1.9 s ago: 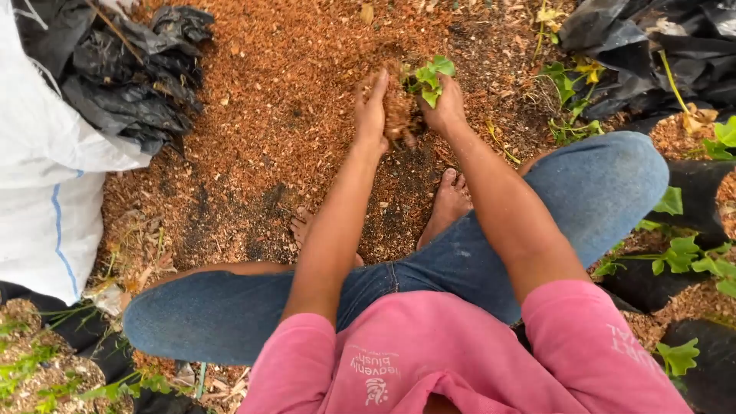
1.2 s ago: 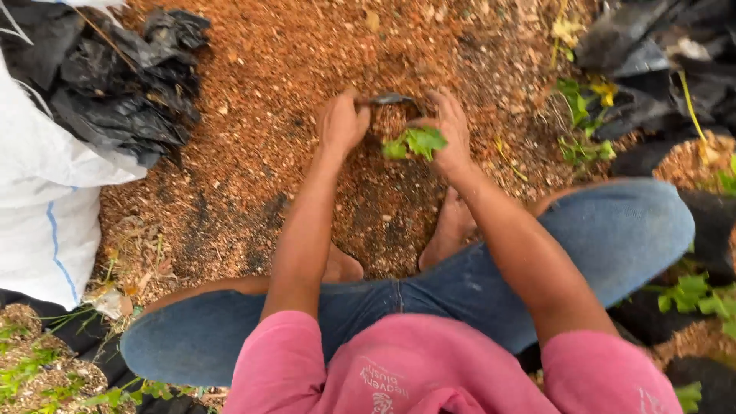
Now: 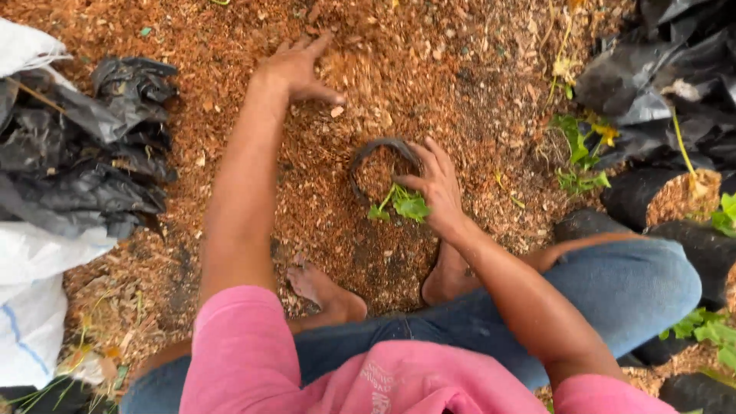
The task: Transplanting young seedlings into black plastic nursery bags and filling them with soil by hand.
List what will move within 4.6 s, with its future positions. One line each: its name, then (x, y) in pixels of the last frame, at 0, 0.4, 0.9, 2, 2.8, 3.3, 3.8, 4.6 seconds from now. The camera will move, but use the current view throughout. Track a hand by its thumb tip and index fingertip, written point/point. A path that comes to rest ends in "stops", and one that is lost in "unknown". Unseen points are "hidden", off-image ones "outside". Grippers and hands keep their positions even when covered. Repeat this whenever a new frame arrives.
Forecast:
black nursery bag with green seedling: (385, 175) (386, 170) (388, 167) (397, 166) (386, 156) (384, 156) (381, 148) (389, 164)
left hand: (341, 108)/(333, 32) (353, 150)/(350, 134) (400, 158)/(397, 146) (410, 137)/(411, 135) (379, 152)/(360, 130) (337, 196)/(320, 163) (354, 235)/(367, 184) (390, 185)/(386, 139)
right hand: (387, 206)/(394, 184) (397, 185)/(390, 183) (399, 176)/(389, 180) (390, 180)/(389, 177) (400, 165)/(399, 145) (413, 167)/(406, 158) (399, 159)/(405, 146) (410, 175)/(416, 176)

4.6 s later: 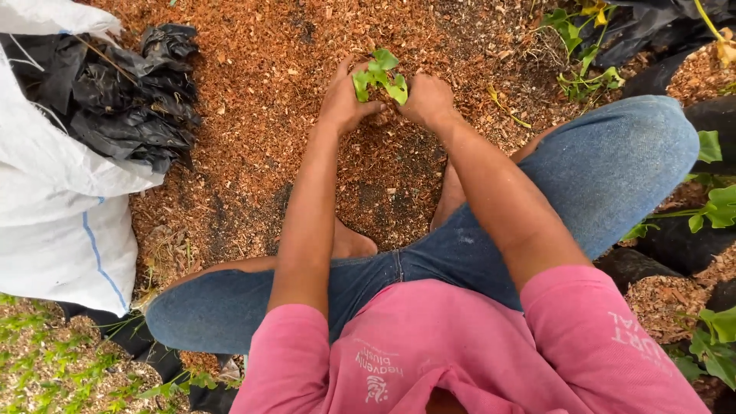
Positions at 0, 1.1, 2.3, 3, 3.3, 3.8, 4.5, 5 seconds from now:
black nursery bag with green seedling: (382, 90) (381, 88) (369, 101) (363, 89) (370, 96) (370, 93) (375, 98) (376, 87)
left hand: (383, 107)/(374, 63) (371, 55)/(355, 26) (353, 141)/(339, 106) (366, 133)/(373, 110) (371, 113)/(346, 95) (384, 111)/(358, 93) (384, 111)/(360, 107) (369, 112)/(343, 66)
right hand: (407, 100)/(413, 102) (396, 91)/(407, 84) (397, 108)/(381, 55) (361, 86)/(366, 81) (396, 102)/(410, 106) (390, 83)/(389, 69) (391, 85)/(389, 71) (395, 92)/(395, 99)

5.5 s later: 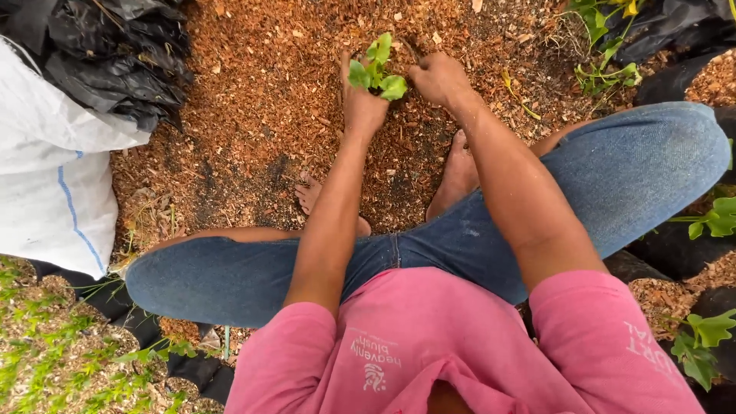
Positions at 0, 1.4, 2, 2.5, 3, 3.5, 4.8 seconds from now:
black nursery bag with green seedling: (389, 67) (400, 64) (386, 77) (385, 76) (388, 81) (393, 76) (401, 56)
left hand: (398, 87)/(370, 53) (407, 83)/(388, 60) (336, 115)/(316, 107) (361, 62)/(360, 47) (360, 50)/(373, 35) (352, 81)/(346, 62) (362, 59)/(382, 49)
right hand: (414, 70)/(417, 86) (428, 84)/(430, 97) (417, 101)/(376, 53) (402, 97)/(393, 86) (394, 55)/(397, 42) (433, 72)/(436, 45) (421, 47)/(425, 35)

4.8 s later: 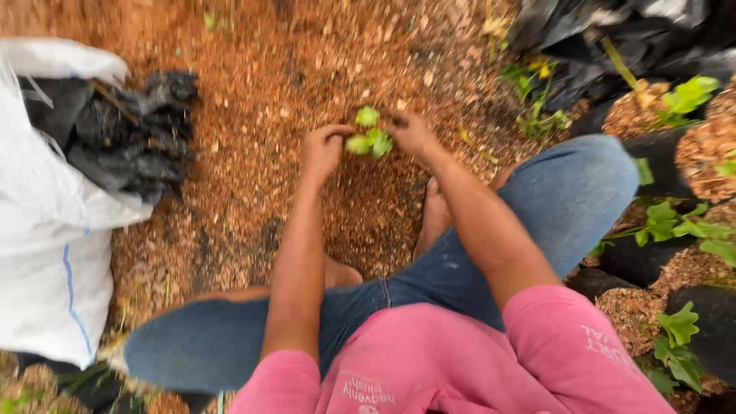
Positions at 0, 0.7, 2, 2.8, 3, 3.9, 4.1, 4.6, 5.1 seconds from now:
black nursery bag with green seedling: (370, 138) (324, 124) outside hidden hidden hidden hidden outside hidden
black plastic nursery bag: hidden hidden hidden hidden hidden (328, 147) (350, 146) (350, 134) (368, 0)
left hand: (338, 143)/(354, 134) (308, 118)/(311, 100) outside/(223, 402) (206, 219)/(208, 200) (214, 173)/(217, 164) (312, 133)/(295, 159) (324, 165)/(310, 176) (360, 129)/(374, 130) (153, 52)/(143, 51)
right hand: (385, 130)/(388, 121) (368, 100)/(381, 86) (383, 174)/(384, 156) (426, 158)/(423, 138) (421, 162)/(421, 139) (343, 157)/(341, 142) (376, 125)/(370, 118) (368, 140)/(365, 136) (387, 5)/(389, 4)

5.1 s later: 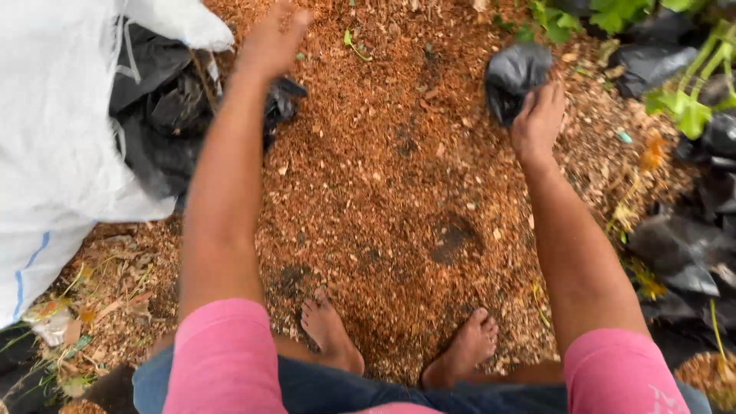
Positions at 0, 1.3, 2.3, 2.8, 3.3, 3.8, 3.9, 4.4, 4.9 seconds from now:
black plastic nursery bag: (516, 80) (489, 128) (490, 134) (482, 140) (499, 104) (571, 167) (609, 200) (538, 208) (471, 231)
right hand: (531, 95)/(533, 95) (493, 135)/(506, 123) (492, 137)/(500, 126) (482, 150)/(494, 123) (498, 122)/(503, 98) unknown

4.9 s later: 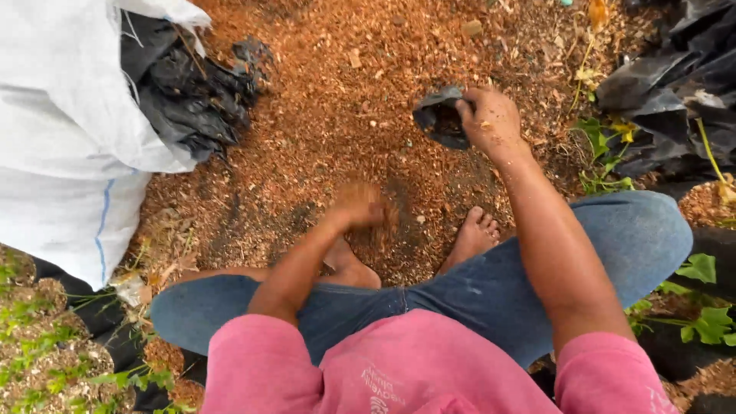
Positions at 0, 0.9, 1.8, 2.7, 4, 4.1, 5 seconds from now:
black plastic nursery bag: (445, 117) (435, 124) (440, 109) (438, 106) (441, 124) (438, 138) (437, 138)
left hand: (380, 216)/(384, 217) (381, 122)/(361, 109) (388, 107)/(380, 67) (392, 136)/(394, 119) (410, 125)/(418, 98) (405, 139)/(414, 118) (433, 150)/(434, 153)
right hand: (464, 105)/(467, 105) (462, 122)/(445, 114) (469, 119)/(458, 113) (469, 126)/(456, 97) (465, 116)/(463, 121) (466, 128)/(476, 135) (456, 131)/(469, 134)

